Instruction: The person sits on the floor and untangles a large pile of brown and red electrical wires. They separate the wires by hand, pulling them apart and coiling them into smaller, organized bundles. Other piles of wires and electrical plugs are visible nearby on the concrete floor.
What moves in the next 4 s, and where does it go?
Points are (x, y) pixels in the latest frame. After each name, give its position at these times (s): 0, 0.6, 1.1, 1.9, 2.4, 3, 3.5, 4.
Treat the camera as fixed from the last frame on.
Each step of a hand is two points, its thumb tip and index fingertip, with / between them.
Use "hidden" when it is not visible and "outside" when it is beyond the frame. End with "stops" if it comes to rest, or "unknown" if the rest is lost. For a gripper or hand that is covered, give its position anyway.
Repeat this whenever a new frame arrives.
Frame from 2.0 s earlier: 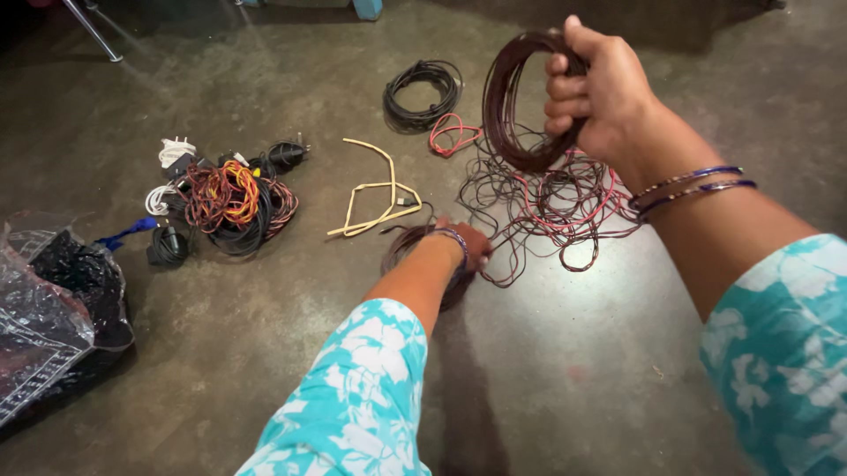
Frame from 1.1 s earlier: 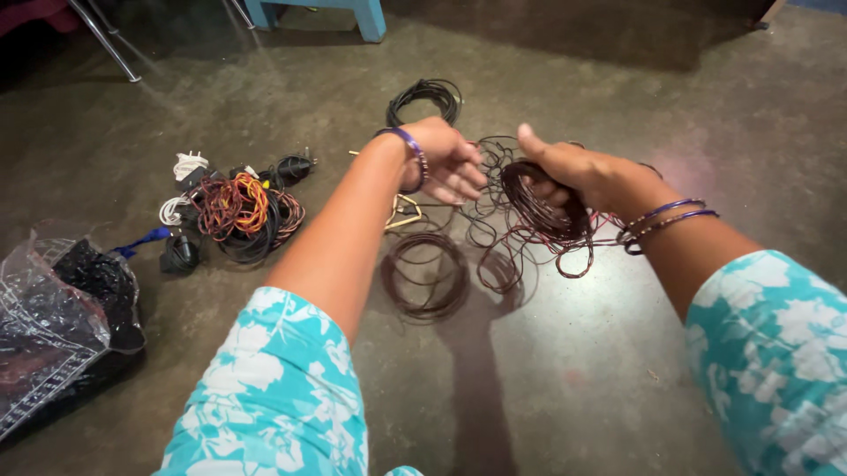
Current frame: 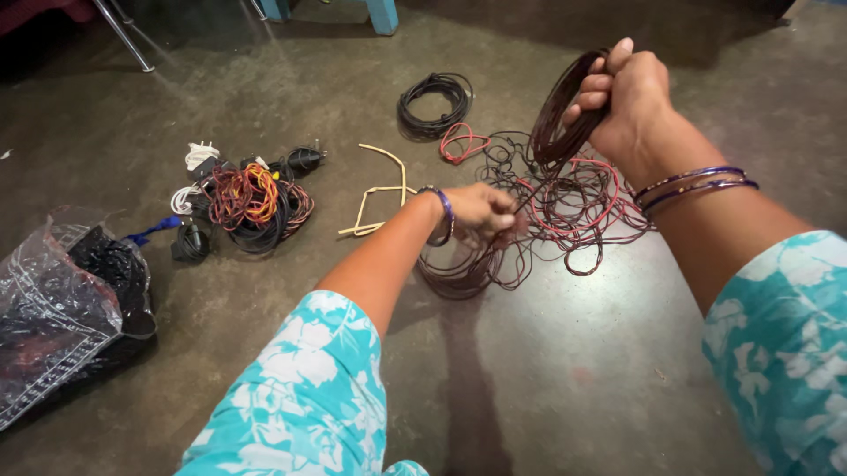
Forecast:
large coil of brown wire: (572, 108) (590, 146) (584, 133) (625, 118) (654, 121) (650, 132) (639, 149) (631, 154)
small loose coil of brown wire: (461, 257) (459, 252) (454, 254) (458, 249) (454, 233) (459, 236) (456, 237) (464, 233)
left hand: (514, 224)/(521, 228) (467, 209)/(477, 198) (471, 281)/(481, 260) (494, 265)/(513, 264) (446, 191)/(451, 185) (455, 215)/(443, 221) (468, 212)/(480, 210) (431, 188)/(433, 161)
right hand: (608, 51)/(607, 65) (600, 68)/(611, 100) (627, 54)/(617, 93) (692, 54)/(661, 97) (734, 58)/(698, 94) (714, 69)/(687, 102) (689, 90)/(662, 124) (679, 95)/(658, 128)

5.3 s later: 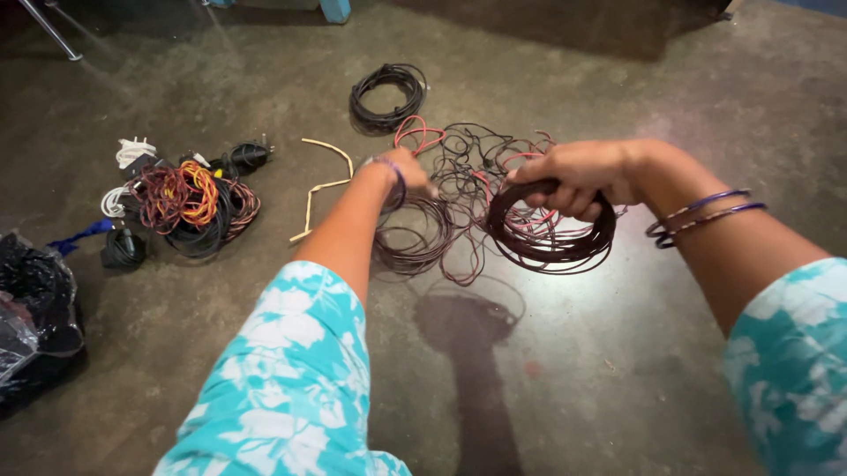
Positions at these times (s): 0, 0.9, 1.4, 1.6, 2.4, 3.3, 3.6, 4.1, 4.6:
large coil of brown wire: (551, 225) (524, 163) (538, 133) (533, 140) (515, 185) (468, 138) (460, 153) (429, 153) (426, 150)
left hand: (434, 196)/(419, 182) (523, 141)/(501, 127) (430, 147)/(432, 145) (430, 178)/(430, 176) (439, 186)/(423, 182) (406, 184)/(423, 174) (404, 214)/(417, 212) (397, 228)/(411, 216) (393, 255)/(408, 242)
right hand: (513, 174)/(548, 201) (516, 119)/(510, 127) (543, 83)/(550, 96) (544, 85)/(548, 107) (493, 149)/(509, 170) (477, 73)/(491, 115) (466, 96)/(477, 132) (437, 102)/(446, 137) (434, 97)/(442, 134)

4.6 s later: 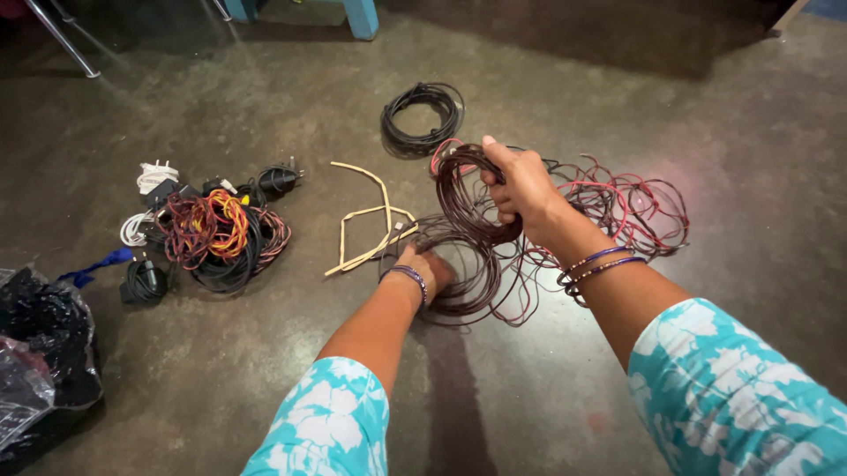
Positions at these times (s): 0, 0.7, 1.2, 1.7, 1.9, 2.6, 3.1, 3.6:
large coil of brown wire: (478, 194) (496, 199) (513, 211) (503, 221) (506, 211) (503, 202) (556, 154) (585, 218)
small loose coil of brown wire: (453, 272) (449, 252) (490, 213) (493, 221) (496, 218) (458, 267) (460, 283) (460, 283)
left hand: (425, 292)/(441, 277) (439, 246)/(445, 241) (477, 205)/(487, 201) (474, 178)/(472, 155) (439, 192)/(429, 172) (451, 187)/(429, 196) (501, 271)/(513, 220) (426, 209)/(425, 214)
right hand: (489, 138)/(496, 178) (495, 144)/(501, 184) (504, 162)/(496, 192) (480, 192)/(507, 202) (488, 173)/(507, 192) (500, 162)/(492, 182) (593, 75)/(584, 117) (593, 133)/(602, 177)

